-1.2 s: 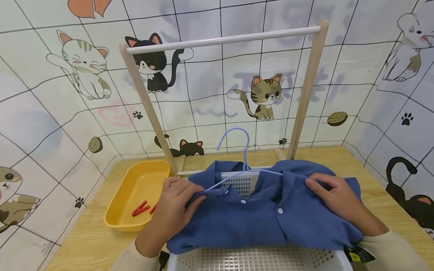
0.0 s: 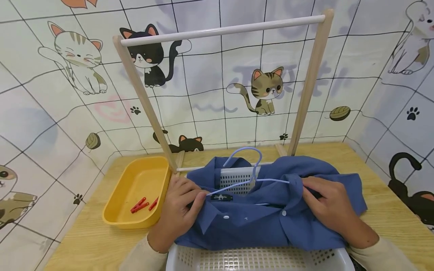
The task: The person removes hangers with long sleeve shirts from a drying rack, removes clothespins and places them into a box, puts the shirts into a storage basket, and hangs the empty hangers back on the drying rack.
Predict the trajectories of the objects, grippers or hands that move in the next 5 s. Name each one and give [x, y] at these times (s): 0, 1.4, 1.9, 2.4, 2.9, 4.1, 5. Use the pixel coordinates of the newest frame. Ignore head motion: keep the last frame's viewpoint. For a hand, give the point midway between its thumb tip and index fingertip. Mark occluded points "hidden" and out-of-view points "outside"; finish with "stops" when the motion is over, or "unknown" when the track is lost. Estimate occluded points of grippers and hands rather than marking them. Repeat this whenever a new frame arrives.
blue long-sleeve shirt: [266, 215] [265, 214] [265, 213] [266, 211] [268, 207] stops
light blue wire hanger: [253, 181] [252, 173] [253, 172] [258, 169] [261, 165] stops
left hand: [209, 195] [199, 185] [199, 187] [199, 189] [198, 189] [194, 186] [193, 184]
right hand: [297, 185] [301, 180] [305, 181] [308, 177] [312, 176] [313, 176] [311, 173]

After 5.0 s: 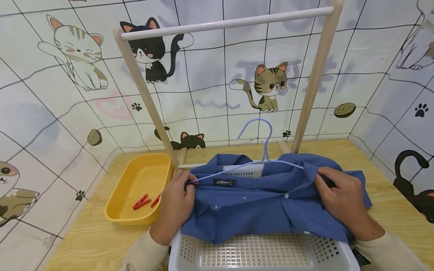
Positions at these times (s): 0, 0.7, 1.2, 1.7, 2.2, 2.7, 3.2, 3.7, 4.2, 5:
light blue wire hanger: [265, 161] [272, 156] [277, 151] [270, 157] [268, 157] [268, 159] [267, 159] [261, 154] [255, 151] [245, 149]
left hand: [196, 182] [193, 182] [193, 182] [197, 175] [200, 176] [193, 180] [190, 184] [187, 182] [181, 178] [169, 174]
right hand: [316, 171] [319, 171] [317, 171] [315, 173] [313, 173] [313, 173] [313, 173] [312, 173] [310, 174] [306, 178]

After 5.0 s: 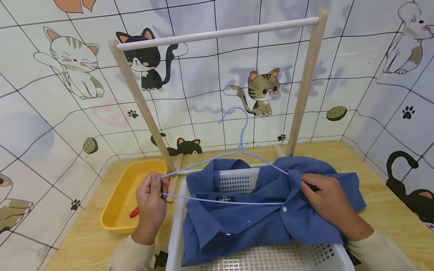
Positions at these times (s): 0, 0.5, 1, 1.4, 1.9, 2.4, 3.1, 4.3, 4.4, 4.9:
light blue wire hanger: [240, 153] [236, 151] [233, 150] [229, 149] [228, 146] [224, 144] [217, 142] [220, 140] [220, 138] [213, 133]
left hand: [165, 179] [160, 178] [157, 177] [153, 175] [150, 170] [142, 169] [130, 171] [128, 166] [127, 166] [121, 166]
right hand: [300, 180] [299, 182] [299, 182] [299, 182] [298, 182] [298, 183] [297, 185] [299, 188] [301, 189] [305, 190]

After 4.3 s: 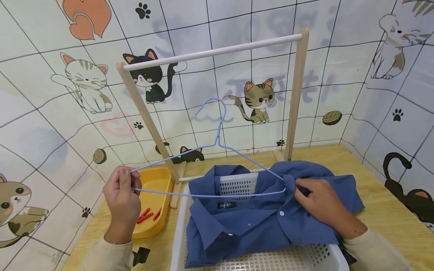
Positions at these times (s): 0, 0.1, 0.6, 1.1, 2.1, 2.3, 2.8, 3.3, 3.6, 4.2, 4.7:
light blue wire hanger: [218, 146] [217, 144] [210, 140] [211, 140] [238, 149] [243, 151] [245, 151] [250, 145] [257, 136] [262, 132] [264, 129]
left hand: [135, 172] [134, 172] [128, 172] [129, 172] [159, 172] [163, 174] [169, 177] [171, 176] [191, 175] [209, 178] [208, 180]
right hand: [294, 190] [296, 191] [300, 191] [297, 184] [297, 178] [297, 182] [303, 181] [310, 177] [314, 172] [317, 169] [316, 168]

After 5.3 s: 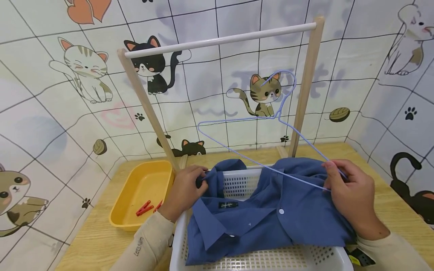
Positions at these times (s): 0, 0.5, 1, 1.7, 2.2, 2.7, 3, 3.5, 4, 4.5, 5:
light blue wire hanger: [278, 119] [279, 118] [277, 119] [273, 123] [273, 122] [273, 122] [273, 122] [273, 122] [274, 121] [278, 117] [288, 109]
left hand: [209, 178] [208, 186] [209, 185] [212, 176] [210, 176] [211, 184] [213, 180] [216, 184] [217, 192] [219, 187] [254, 183]
right hand: [329, 165] [330, 164] [329, 165] [326, 167] [325, 166] [325, 167] [325, 166] [325, 166] [326, 165] [333, 164] [342, 155]

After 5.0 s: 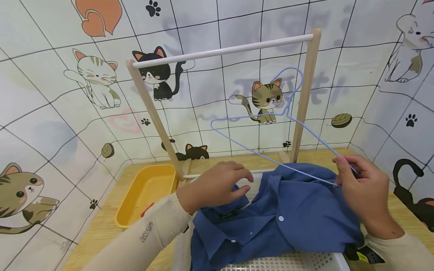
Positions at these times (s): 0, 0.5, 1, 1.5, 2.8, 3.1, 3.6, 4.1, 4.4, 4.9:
blue long-sleeve shirt: [271, 222] [276, 218] [276, 218] [277, 215] [278, 209] [278, 202] [277, 197] [275, 209] [275, 213] [275, 219]
light blue wire hanger: [287, 115] [295, 114] [294, 115] [294, 115] [301, 114] [302, 112] [302, 110] [300, 113] [299, 114] [295, 116]
left hand: [254, 187] [293, 184] [294, 182] [287, 179] [289, 174] [287, 171] [275, 171] [259, 189] [264, 200] [266, 217]
right hand: [340, 161] [346, 160] [345, 161] [345, 160] [350, 159] [352, 158] [353, 158] [350, 158] [348, 158] [346, 160]

